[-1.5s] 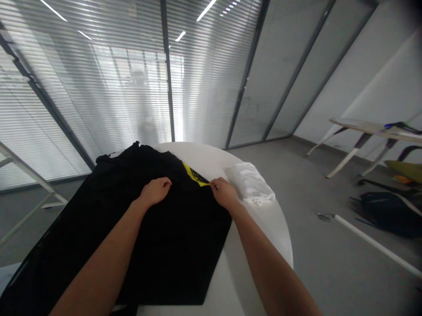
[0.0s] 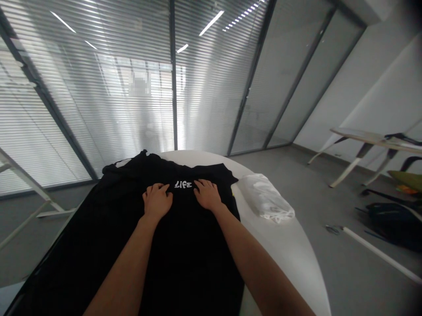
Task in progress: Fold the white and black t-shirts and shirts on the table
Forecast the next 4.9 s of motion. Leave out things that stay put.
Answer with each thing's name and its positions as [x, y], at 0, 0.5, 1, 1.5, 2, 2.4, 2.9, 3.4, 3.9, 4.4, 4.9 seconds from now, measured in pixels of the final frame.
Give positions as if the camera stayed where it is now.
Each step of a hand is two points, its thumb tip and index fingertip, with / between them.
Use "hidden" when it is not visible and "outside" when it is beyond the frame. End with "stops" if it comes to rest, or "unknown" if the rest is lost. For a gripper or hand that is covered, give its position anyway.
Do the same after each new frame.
black t-shirt with yellow and white print: [185, 237] [184, 236] [185, 233] [183, 226] [183, 225] [185, 222] [186, 221] stops
left hand: [169, 192]/[169, 185] [138, 183]/[131, 176] [152, 188]/[147, 180] [152, 188]/[148, 180] [152, 187]/[147, 180] [152, 186]/[150, 179] [160, 191]/[158, 181] stops
right hand: [196, 189]/[195, 181] [196, 189]/[195, 182] [197, 184]/[194, 182] [210, 173]/[211, 164] [211, 170]/[215, 165] [198, 178]/[199, 172] [213, 171]/[214, 168] [219, 171]/[222, 170] [227, 175]/[228, 172] unknown

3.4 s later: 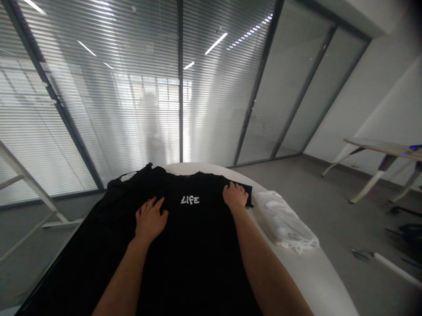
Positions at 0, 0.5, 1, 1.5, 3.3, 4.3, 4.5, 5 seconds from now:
black t-shirt with yellow and white print: [193, 244] [193, 245] [193, 245] [194, 245] [192, 255] [190, 255] [189, 256] [186, 258]
right hand: [226, 187]/[229, 185] [235, 192]/[236, 188] unknown

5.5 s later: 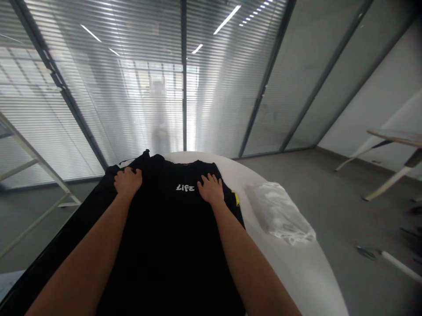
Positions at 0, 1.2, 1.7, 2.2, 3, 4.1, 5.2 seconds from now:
black t-shirt with yellow and white print: [173, 235] [173, 239] [176, 239] [182, 239] [182, 239] [187, 237] [184, 234]
left hand: [139, 170]/[131, 171] [123, 168]/[119, 172] [143, 162]/[143, 159] [172, 178]/[172, 172] [165, 175]/[167, 167] [168, 179]/[168, 173] [172, 169]/[176, 168]

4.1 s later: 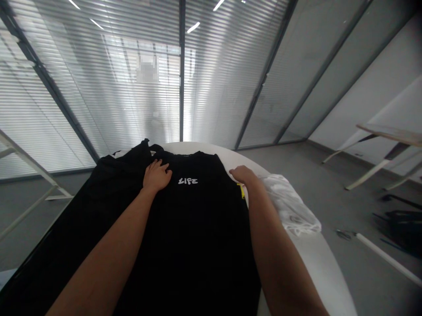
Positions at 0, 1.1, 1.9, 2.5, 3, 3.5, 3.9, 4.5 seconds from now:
black t-shirt with yellow and white print: [191, 230] [190, 228] [187, 231] [182, 232] [176, 234] [173, 233] stops
left hand: [169, 170]/[169, 164] [174, 160]/[179, 158] [181, 174]/[188, 167] [163, 160]/[163, 152] [155, 164]/[154, 152] [153, 161]/[153, 154] [157, 169]/[160, 163] [151, 172]/[151, 159]

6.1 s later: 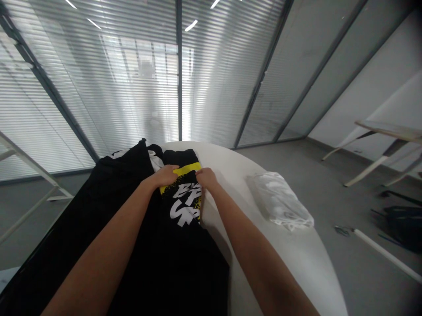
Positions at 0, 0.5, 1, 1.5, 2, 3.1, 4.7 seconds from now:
black t-shirt with yellow and white print: [179, 230] [180, 234] [195, 246] [199, 255] [205, 264] [211, 254] [215, 236]
left hand: [175, 176]/[181, 169] [174, 180]/[173, 166] [184, 222]/[184, 198] [177, 228]/[179, 208] [196, 272]/[202, 256] [167, 252]/[172, 250] unknown

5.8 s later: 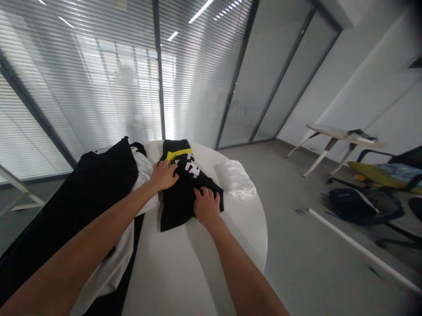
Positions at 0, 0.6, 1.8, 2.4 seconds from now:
black t-shirt with yellow and white print: [185, 186] [176, 193] [180, 204] [184, 205]
left hand: [176, 174]/[176, 167] [163, 213]/[161, 218] [161, 216]/[164, 218] [158, 203]/[164, 207]
right hand: [196, 199]/[194, 189] [190, 202]/[192, 197] [199, 200]/[201, 199] [210, 197]/[211, 185]

